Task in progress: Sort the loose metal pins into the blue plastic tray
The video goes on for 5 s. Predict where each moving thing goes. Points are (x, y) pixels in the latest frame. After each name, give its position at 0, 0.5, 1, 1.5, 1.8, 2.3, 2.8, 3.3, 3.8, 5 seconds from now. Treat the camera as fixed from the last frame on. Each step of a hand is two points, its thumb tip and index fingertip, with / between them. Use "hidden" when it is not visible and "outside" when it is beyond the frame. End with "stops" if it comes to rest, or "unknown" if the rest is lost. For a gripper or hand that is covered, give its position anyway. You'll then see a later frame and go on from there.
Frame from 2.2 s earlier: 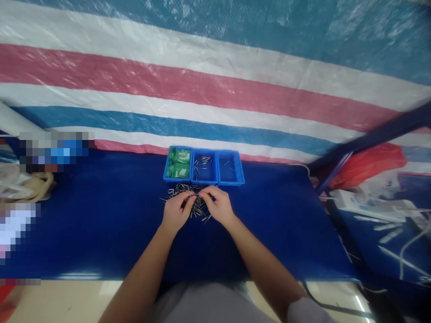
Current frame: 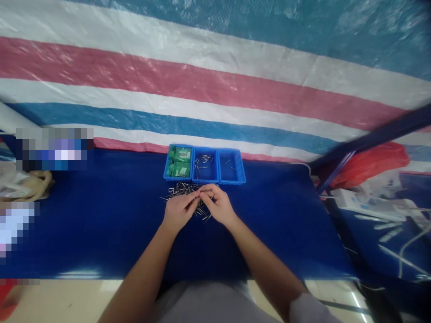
thin metal pin: hidden hidden hidden hidden (208, 217) (208, 217) (208, 217) (208, 217) (208, 216) (204, 197)
left hand: (197, 200)/(199, 193) (194, 198)/(195, 195) (193, 198)/(194, 199) (193, 198)/(194, 199) (191, 198)/(194, 199) (192, 198)/(192, 204) stops
right hand: (201, 194)/(199, 192) (201, 195)/(198, 199) (200, 196)/(198, 202) (202, 192)/(202, 199) (208, 186)/(207, 188) (210, 186)/(209, 175) (209, 220)/(210, 215) (211, 219)/(211, 219) (208, 222)/(209, 217) (206, 199)/(204, 200)

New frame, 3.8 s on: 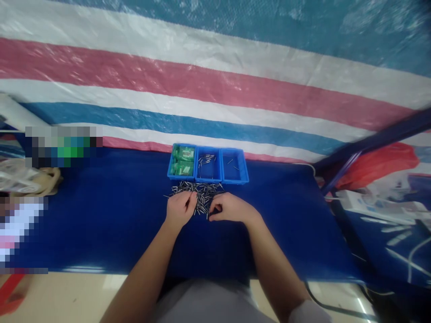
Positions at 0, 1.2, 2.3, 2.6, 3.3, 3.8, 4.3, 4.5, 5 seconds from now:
thin metal pin: (209, 214) (206, 195) (203, 189) stops
left hand: (194, 195)/(192, 203) (193, 195)/(192, 202) (198, 198)/(199, 191) (197, 197)/(200, 192) (196, 196)/(199, 191) stops
right hand: (210, 219)/(211, 215) (208, 196)/(206, 198) (206, 191)/(204, 190) (202, 197)/(204, 194) (206, 191)/(205, 189) (206, 191)/(204, 195) (205, 191)/(202, 192) (203, 194)/(201, 191) (205, 190)/(203, 190)

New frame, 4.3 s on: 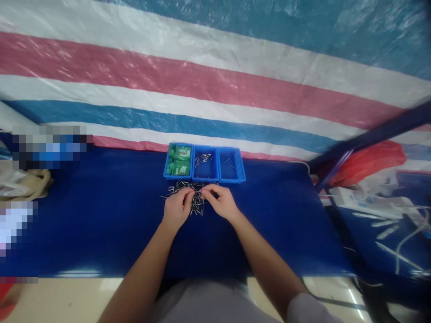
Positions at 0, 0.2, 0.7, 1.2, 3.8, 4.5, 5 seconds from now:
right hand: (203, 191)/(200, 192) (201, 194)/(199, 191) (203, 190)/(200, 190) (200, 195)/(197, 192) (205, 186)/(202, 191) (202, 196)/(203, 199) (202, 204)/(203, 203)

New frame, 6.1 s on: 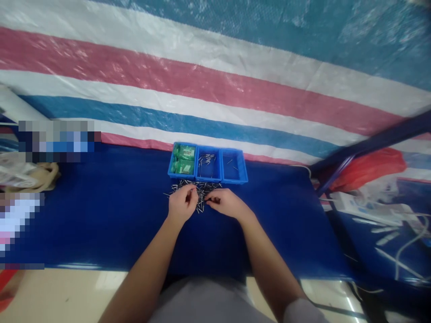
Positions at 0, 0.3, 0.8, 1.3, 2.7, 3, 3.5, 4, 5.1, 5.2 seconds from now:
thin metal pin: (205, 200) (206, 197) (207, 190) stops
left hand: (195, 190)/(195, 187) (195, 191)/(196, 187) (201, 194)/(203, 190) (202, 194)/(204, 192) (199, 191)/(201, 188) (200, 191)/(200, 187) (200, 192)/(202, 188) (201, 192)/(203, 186) (201, 193)/(205, 189) (201, 193)/(204, 189)
right hand: (210, 202)/(205, 202) (213, 199)/(207, 200) (211, 190)/(209, 190) (208, 190)/(206, 191) (209, 188)/(206, 186) (209, 188)/(206, 186) (209, 188)/(206, 186) (209, 188)/(206, 186) stops

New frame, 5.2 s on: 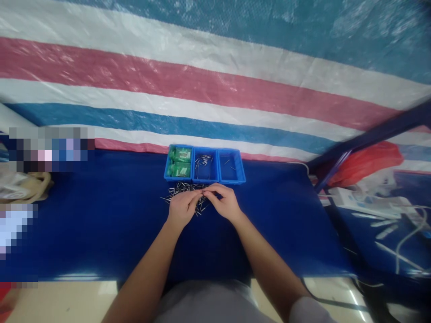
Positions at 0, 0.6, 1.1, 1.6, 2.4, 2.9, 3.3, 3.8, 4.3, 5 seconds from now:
left hand: (198, 196)/(202, 192) (200, 196)/(201, 191) (198, 195)/(199, 196) (201, 197)/(202, 193) (200, 196)/(199, 195) (198, 196)/(197, 201) (201, 199)/(201, 194) (201, 197)/(202, 191) (198, 195)/(199, 192) (198, 196)/(200, 196)

